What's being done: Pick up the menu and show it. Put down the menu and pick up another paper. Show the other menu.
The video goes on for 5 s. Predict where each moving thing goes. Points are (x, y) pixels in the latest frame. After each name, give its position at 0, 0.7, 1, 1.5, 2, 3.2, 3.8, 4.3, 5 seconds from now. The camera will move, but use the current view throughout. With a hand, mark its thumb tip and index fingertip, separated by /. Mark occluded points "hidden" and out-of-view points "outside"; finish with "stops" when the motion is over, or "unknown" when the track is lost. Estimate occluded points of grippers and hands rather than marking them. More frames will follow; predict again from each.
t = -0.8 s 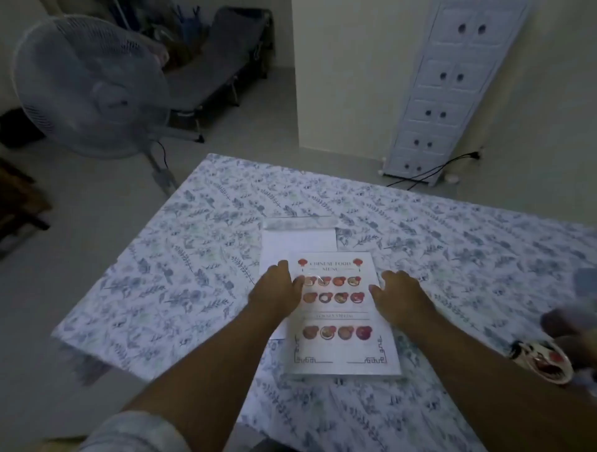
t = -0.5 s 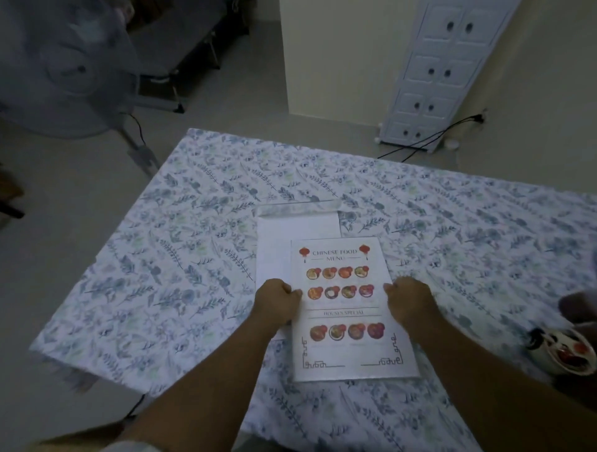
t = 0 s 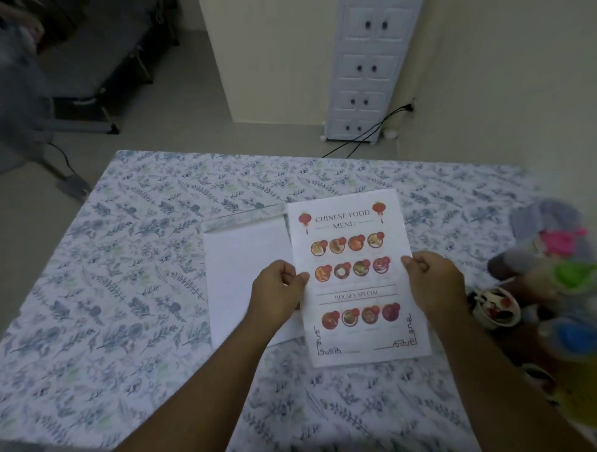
Chinese food menu with red lanterns in clear stand: (355, 277) (412, 256) stops
Thai food menu with white back in clear stand: (248, 275) (248, 275) (248, 275) (248, 275) (248, 275) (252, 285) (242, 250) (222, 255) (218, 247)
left hand: (303, 273)/(292, 283) (355, 260)/(360, 259) (353, 260)/(358, 255) (342, 266)/(334, 251) (234, 318)/(207, 298) (180, 298)/(191, 290) (171, 249)/(178, 243) (154, 252)/(160, 244) (144, 277)/(134, 256)
right hand: (408, 257)/(408, 268) (469, 263)/(463, 263) (468, 263)/(464, 264) (455, 280)/(462, 273) (292, 315)/(301, 287) (305, 311)/(294, 294) (296, 236)/(287, 235) (269, 238)/(265, 243) (279, 269)/(282, 252)

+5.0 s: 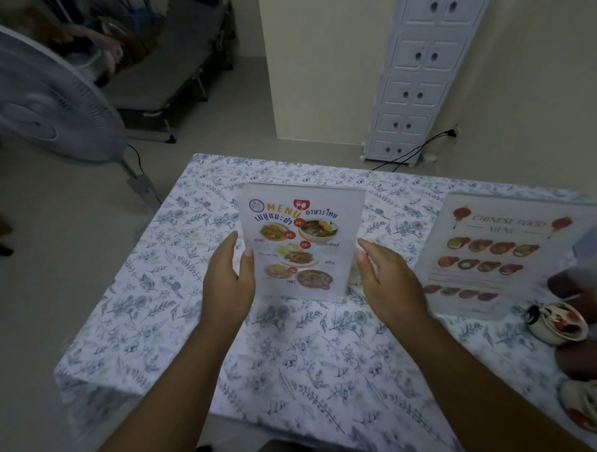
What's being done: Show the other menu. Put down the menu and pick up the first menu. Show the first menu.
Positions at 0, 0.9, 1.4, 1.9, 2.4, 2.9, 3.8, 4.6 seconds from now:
Chinese food menu with red lanterns in clear stand: (482, 259) (484, 262) (555, 148) (590, 147) (587, 149) outside hidden hidden
Thai food menu with white back in clear stand: (299, 246) (299, 246) (299, 246) (299, 246) (299, 246) (299, 246) (299, 246) (218, 146)
left hand: (248, 250)/(235, 234) (431, 260)/(426, 242) (491, 147)/(502, 144) (534, 146)/(545, 142) (537, 144)/(535, 144) (532, 154)/(511, 139) (249, 249)/(226, 235) (173, 134)/(177, 133)
right hand: (361, 256)/(360, 243) (547, 268)/(541, 264) outside outside outside (595, 164)/outside (346, 257)/(348, 251) (243, 144)/(244, 152)

